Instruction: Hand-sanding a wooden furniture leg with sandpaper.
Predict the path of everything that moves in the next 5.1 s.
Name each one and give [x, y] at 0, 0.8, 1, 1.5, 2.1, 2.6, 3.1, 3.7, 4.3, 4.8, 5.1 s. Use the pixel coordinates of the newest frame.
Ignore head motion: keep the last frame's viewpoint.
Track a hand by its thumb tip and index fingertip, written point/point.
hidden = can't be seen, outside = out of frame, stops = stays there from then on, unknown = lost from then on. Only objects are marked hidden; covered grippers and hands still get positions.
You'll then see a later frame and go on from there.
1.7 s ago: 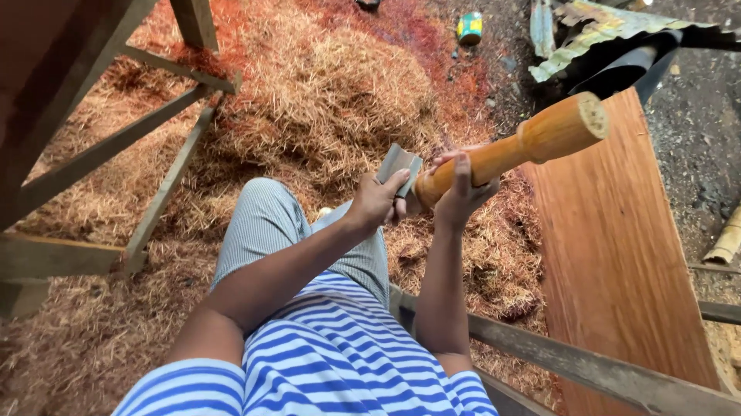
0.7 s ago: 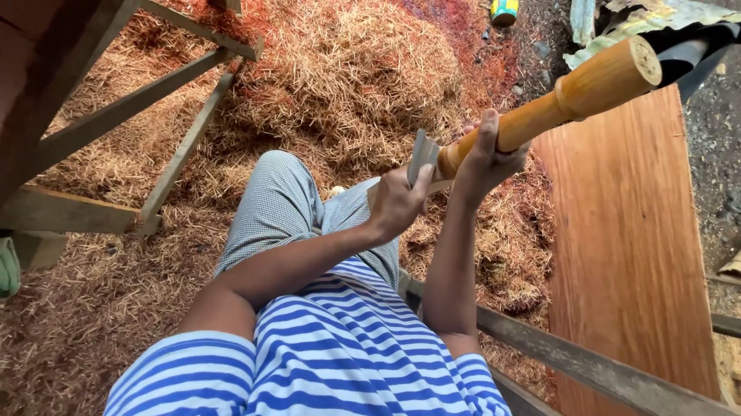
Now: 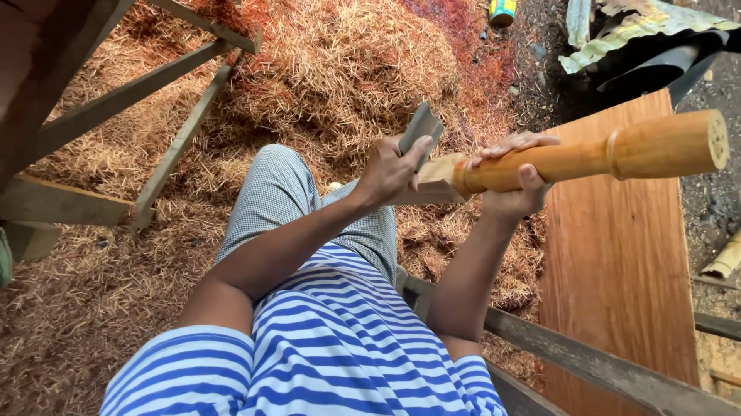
turned wooden furniture leg: [544, 164] [529, 143] [525, 147] [520, 150] [523, 145] [525, 141] [531, 138] [525, 137] [530, 137] [527, 143] [525, 141]
folded gray sandpaper: [420, 131] [431, 160] [438, 138] [442, 127] [436, 135] [435, 138] [437, 145] [434, 144] [427, 157] [446, 117] [437, 137]
left hand: [427, 140]/[426, 159] [437, 167]/[441, 179] [442, 145]/[440, 170] [444, 140]/[440, 162] [438, 149]/[438, 172] [436, 151]/[438, 169] [439, 159]/[444, 156] [435, 157]/[438, 150] [430, 171]/[427, 194] [448, 128]/[447, 144] [437, 150]/[443, 158]
right hand: [527, 167]/[530, 142] [517, 127]/[514, 131] [512, 129]/[506, 135] [504, 132]/[501, 133] [509, 130]/[506, 129] [512, 124]/[506, 126] [522, 120]/[515, 123] [513, 119]/[508, 123] [514, 128]/[513, 121] [513, 135]/[510, 125] [512, 133]/[509, 123]

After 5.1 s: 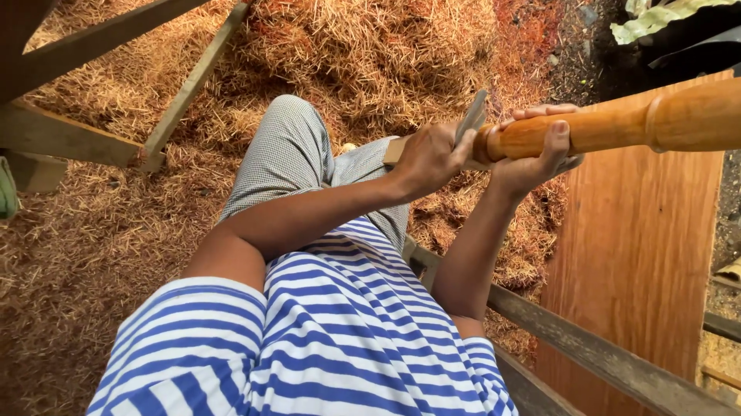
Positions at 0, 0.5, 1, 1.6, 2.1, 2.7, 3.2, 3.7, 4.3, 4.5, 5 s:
turned wooden furniture leg: [574, 132] [579, 130] [572, 132] [572, 129] [573, 127] [566, 128] [564, 133] [557, 135] [569, 130] [578, 128] [575, 126]
folded gray sandpaper: [472, 117] [471, 120] [467, 107] [474, 96] [475, 92] [470, 88] [460, 97] [462, 102] [471, 104] [465, 129] [465, 121]
left hand: [471, 132]/[475, 141] [471, 133]/[472, 145] [471, 119]/[467, 146] [478, 107]/[469, 132] [478, 97]/[472, 122] [473, 96]/[467, 124] [463, 102]/[464, 127] [467, 106]/[463, 133] [474, 120]/[473, 130] [466, 143]/[467, 130] [468, 137]/[467, 143]
right hand: [562, 121]/[558, 110] [568, 117]/[561, 110] [561, 119]/[558, 110] [559, 117]/[552, 110] [561, 114]/[561, 105] [551, 117]/[550, 107] [549, 121]/[543, 112] [543, 126]/[542, 110] [554, 115]/[548, 111] [567, 111]/[557, 111] [561, 114]/[557, 106]

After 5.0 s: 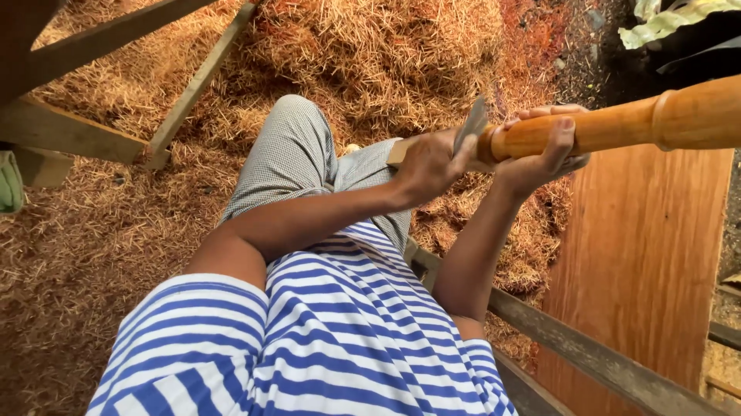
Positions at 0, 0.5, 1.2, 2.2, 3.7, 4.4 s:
turned wooden furniture leg: [581, 132] [587, 156] [582, 130] [581, 127] [572, 129] [582, 132]
folded gray sandpaper: [471, 125] [458, 116] [471, 121] [473, 114] [473, 106] [478, 102]
left hand: [473, 141]/[473, 146] [464, 122]/[461, 147] [472, 137]/[469, 149] [475, 129]/[471, 148] [474, 120]/[465, 138] [476, 117]/[469, 134]
right hand: [568, 119]/[563, 112] [597, 160]/[587, 127] [578, 124]/[576, 103] [586, 115]/[563, 111] [571, 118]/[556, 111] [585, 120]/[563, 113]

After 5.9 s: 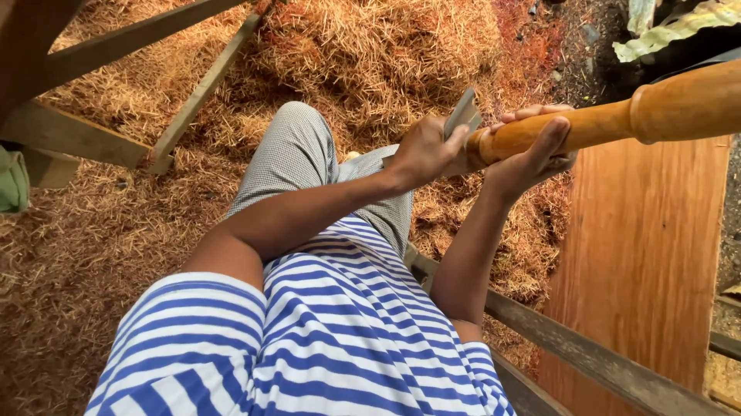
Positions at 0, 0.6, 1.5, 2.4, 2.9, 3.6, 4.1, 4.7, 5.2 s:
turned wooden furniture leg: [563, 131] [555, 133] [548, 136] [566, 135] [560, 134] [556, 132] stops
folded gray sandpaper: [462, 114] [459, 109] [454, 109] [426, 126] [464, 115] [462, 112] [461, 105] [444, 110] [461, 106]
left hand: [465, 127]/[458, 144] [462, 117]/[458, 143] [459, 115]/[455, 141] [432, 135]/[432, 153] [465, 132]/[460, 147] [463, 127]/[457, 146] [463, 119]/[457, 141] [449, 120]/[445, 146] [461, 121]/[454, 139]
right hand: [567, 116]/[549, 113] [551, 121]/[539, 113] [539, 122]/[530, 117] [570, 124]/[551, 118] [564, 122]/[545, 115] [557, 116]/[543, 114] [552, 119]/[537, 115] stops

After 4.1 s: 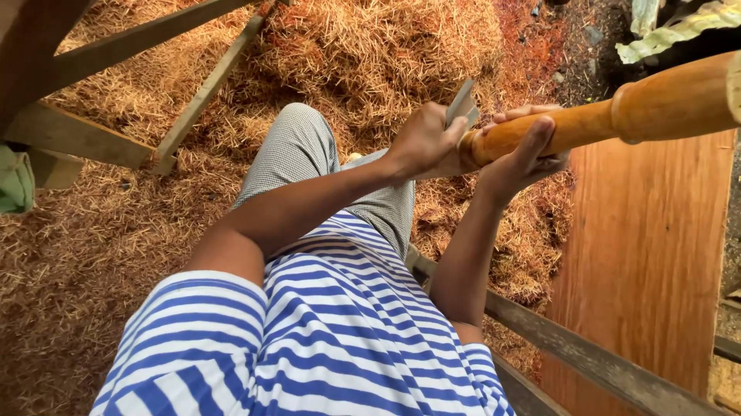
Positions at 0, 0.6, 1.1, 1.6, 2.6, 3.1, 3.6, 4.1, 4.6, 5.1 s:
turned wooden furniture leg: [551, 132] [550, 131] [550, 132] [557, 130] [564, 127] [566, 128] [565, 132] [568, 143] [569, 139] [559, 144]
folded gray sandpaper: [461, 106] [444, 111] [461, 107] [463, 112] [457, 121] [458, 118] [450, 123] [466, 122] [467, 120] [477, 109]
left hand: [463, 120]/[457, 141] [449, 121]/[446, 147] [461, 122]/[455, 140] [462, 131]/[455, 147] [458, 136]/[450, 149] [458, 132]/[453, 151] [452, 138]/[445, 160] [468, 135]/[461, 151] [466, 133]/[456, 152] [477, 122]/[462, 134]
right hand: [551, 118]/[535, 115] [548, 115]/[536, 112] [548, 119]/[533, 115] [557, 118]/[539, 113] [568, 112]/[548, 111] [568, 114]/[548, 110] [569, 119]/[550, 113] [567, 135]/[552, 124] [568, 133]/[552, 120] [551, 139]/[540, 123]

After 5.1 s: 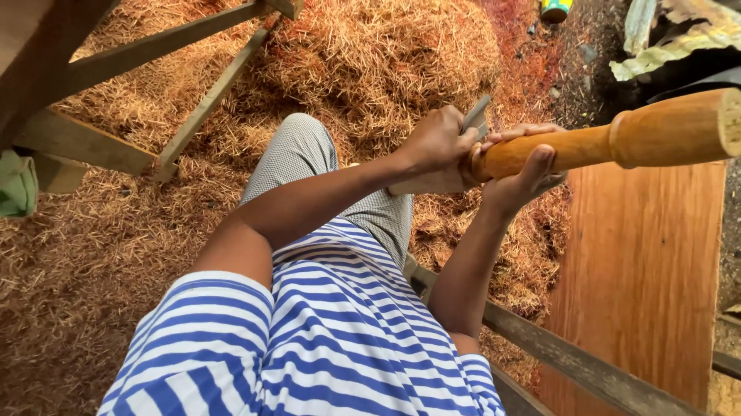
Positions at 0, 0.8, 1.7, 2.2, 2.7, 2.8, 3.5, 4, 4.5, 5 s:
folded gray sandpaper: [476, 117] [408, 125] outside [348, 39] [458, 123] [461, 124] [462, 120] [449, 127] [450, 127] [451, 136]
left hand: [475, 129]/[460, 141] [407, 137]/[411, 130] outside [352, 66]/[349, 76] [461, 144]/[459, 149] [469, 143]/[465, 151] [466, 137]/[459, 151] [454, 141]/[452, 154] [456, 143]/[454, 155] [456, 151]/[453, 159]
right hand: [548, 146]/[537, 131] [584, 132]/[558, 130] [572, 131]/[552, 128] [572, 139]/[556, 132] [557, 132]/[541, 132] [553, 127]/[538, 127] [551, 130]/[535, 128] [544, 130]/[531, 128] [551, 130]/[534, 127] [564, 128]/[544, 125]

